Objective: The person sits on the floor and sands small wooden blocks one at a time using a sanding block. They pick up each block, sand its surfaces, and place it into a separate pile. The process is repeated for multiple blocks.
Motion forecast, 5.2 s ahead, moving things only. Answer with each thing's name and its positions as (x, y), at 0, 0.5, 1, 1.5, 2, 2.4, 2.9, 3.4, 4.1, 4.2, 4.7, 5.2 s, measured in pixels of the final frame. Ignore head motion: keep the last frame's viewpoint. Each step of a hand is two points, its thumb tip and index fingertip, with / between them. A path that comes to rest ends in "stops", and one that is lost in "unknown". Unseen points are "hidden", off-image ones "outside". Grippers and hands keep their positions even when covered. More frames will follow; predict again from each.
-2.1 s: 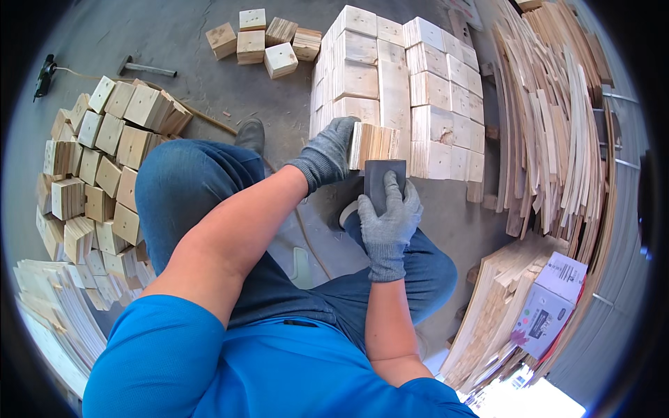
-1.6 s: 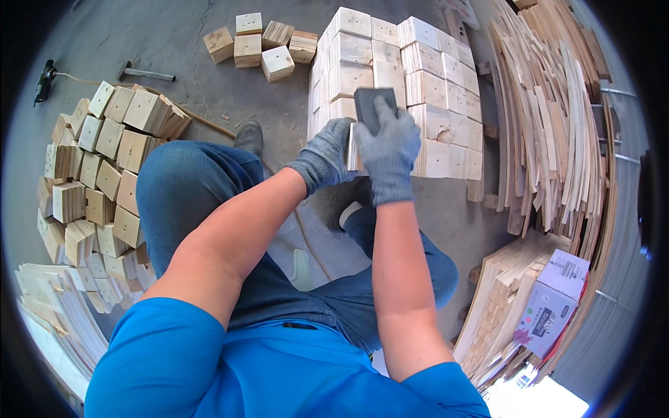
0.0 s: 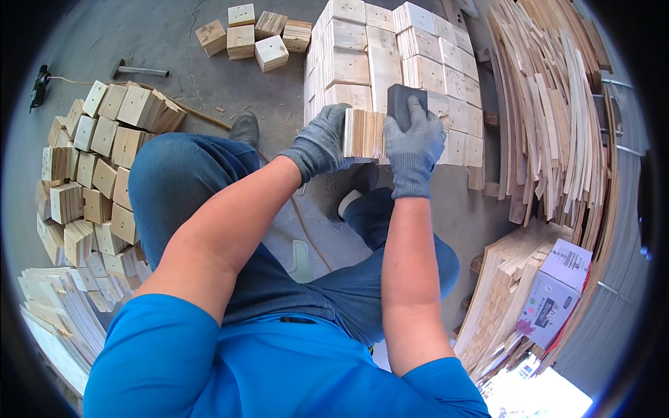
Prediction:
dark sanding block: (408, 109) (396, 153) (393, 170) (402, 119) (405, 163) (399, 103) (450, 161) (448, 155) (446, 154) (445, 153) (435, 157) (425, 150)
layered wooden block: (366, 134) (366, 133) (367, 133) (365, 133) (367, 134) (366, 133) (366, 132) (355, 129) (360, 116) (360, 121) (357, 119) (352, 115)
left hand: (357, 153)/(351, 108) (355, 153)/(348, 109) (353, 149)/(349, 108) (354, 152)/(349, 107) (352, 151)/(347, 109) (357, 153)/(350, 107) (351, 158)/(344, 97) (335, 155)/(340, 99) (335, 145)/(357, 113) (331, 147)/(354, 122) (337, 142)/(335, 80) (343, 143)/(337, 98)
right hand: (389, 123)/(411, 103) (376, 164)/(403, 141) (370, 182)/(400, 160) (382, 134)/(409, 113) (386, 176)/(414, 155) (390, 110)/(411, 90) (443, 162)/(461, 146) (438, 166)/(459, 150) (435, 169)/(456, 152) (433, 168)/(455, 150) (425, 171)/(446, 152) (412, 166)/(435, 145)

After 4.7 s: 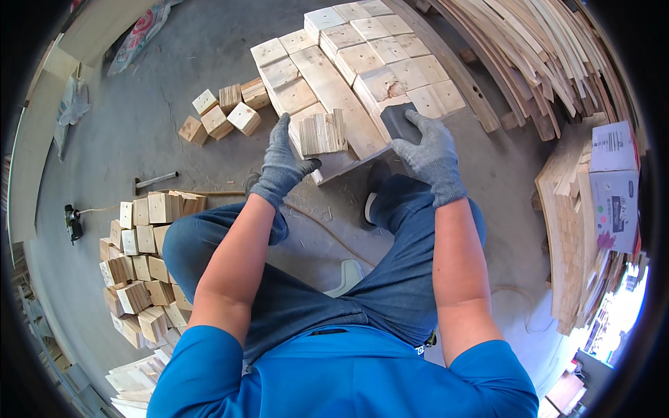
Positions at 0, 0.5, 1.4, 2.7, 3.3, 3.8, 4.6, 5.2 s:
dark sanding block: (401, 124) (386, 125) (325, 95) (320, 140) (355, 160) (344, 98) (384, 172) (384, 181)
layered wooden block: (322, 134) (317, 133) (323, 136) (315, 130) (329, 135) (333, 136) (229, 97) (130, 244)
left hand: (318, 162)/(286, 115) (323, 160)/(298, 127) (327, 160)/(302, 130) (322, 159)/(300, 130) (329, 164)/(305, 130) (330, 158)/(309, 130) (245, 125)/(210, 101) (133, 256)/(118, 239)
right hand: (398, 143)/(410, 114) (382, 146)/(394, 114) (321, 115)/(329, 84) (318, 162)/(319, 127) (348, 181)/(359, 147) (337, 112)/(353, 86) (382, 186)/(388, 157) (380, 188)/(386, 161)

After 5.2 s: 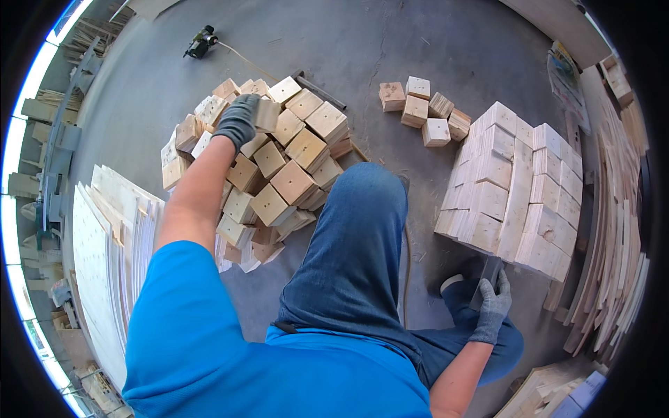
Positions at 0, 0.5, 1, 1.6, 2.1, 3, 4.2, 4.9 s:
dark sanding block: (488, 280) (486, 276) (494, 284) (500, 282) (541, 279) (528, 285) (528, 282) (526, 276)
layered wooden block: (264, 113) (244, 129) (248, 130) (248, 133) hidden hidden (247, 131) (247, 131)
notched wooden block: (436, 132) (436, 132) (436, 132) (436, 132) (436, 132) (437, 133) (461, 172) (498, 217)
left hand: (255, 124)/(258, 97) (224, 136)/(230, 112) (243, 147)/(241, 127) (243, 146)/(242, 131) (317, 102)/(322, 81) (428, 143)/(436, 113) (453, 180)/(456, 139) (486, 227)/(495, 181)
right hand: (483, 283)/(500, 270) (480, 280)/(499, 266) (487, 289)/(508, 277) (491, 287)/(514, 274) (532, 283)/(552, 269) (515, 302)/(538, 281) (514, 297)/(536, 279) (513, 291)/(533, 274)

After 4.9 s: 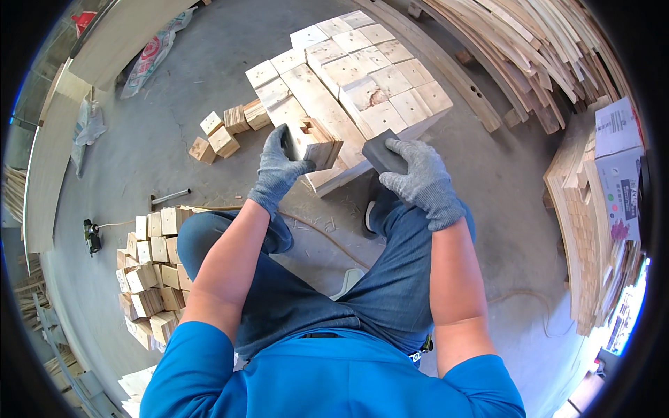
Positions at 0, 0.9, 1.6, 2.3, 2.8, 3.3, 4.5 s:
dark sanding block: (385, 154) (371, 162) (317, 120) (330, 121) (371, 198) (381, 192) (367, 180)
notched wooden block: (314, 145) (321, 158) (325, 159) (325, 159) (328, 159) (312, 142) (324, 151)
left hand: (313, 164)/(285, 127) (331, 181)/(298, 145) (341, 175)/(319, 146) (338, 181)/(310, 146) (334, 178)/(310, 149) (316, 148)/(305, 142) (330, 182)/(295, 138)
right hand: (386, 178)/(392, 143) (372, 187)/(380, 149) (315, 138)/(321, 108) (324, 135)/(336, 108) (365, 206)/(381, 176) (372, 200)/(390, 173) (358, 193)/(376, 163)

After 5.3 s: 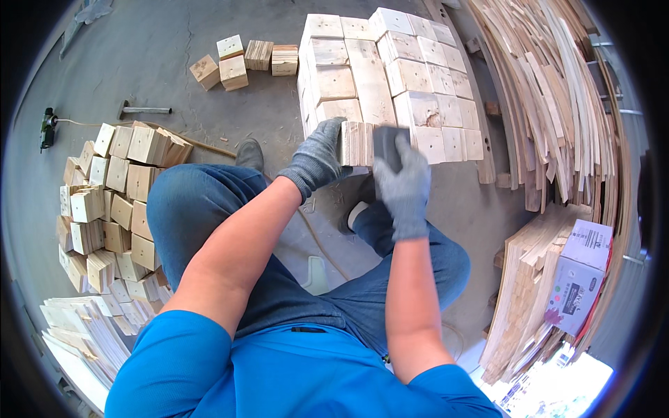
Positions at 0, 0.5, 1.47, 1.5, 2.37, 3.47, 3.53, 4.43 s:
dark sanding block: (391, 149) (387, 109) (371, 113) (370, 119) (367, 152) (368, 116) stops
notched wooden block: (359, 144) (361, 143) (351, 144) (349, 144) (362, 131) (353, 147) stops
right hand: (377, 164)/(400, 139) (376, 122)/(397, 101) (356, 130)/(379, 103) (355, 135)/(378, 108) (349, 171)/(372, 141) (349, 140)/(372, 113) (352, 127)/(374, 101) (350, 129)/(373, 103)

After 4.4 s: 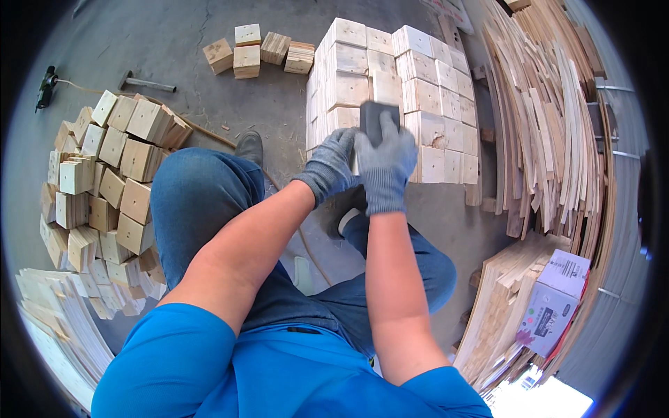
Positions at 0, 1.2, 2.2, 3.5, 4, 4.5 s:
dark sanding block: (379, 124) (373, 146) (376, 131) (376, 116) (375, 187) (378, 121)
notched wooden block: (356, 159) hidden (357, 157) (359, 156) (373, 152) (362, 157)
right hand: (361, 139)/(386, 117) (357, 160)/(380, 133) (366, 155)/(382, 124) (367, 140)/(382, 111) (363, 207)/(382, 177) (367, 139)/(384, 112)

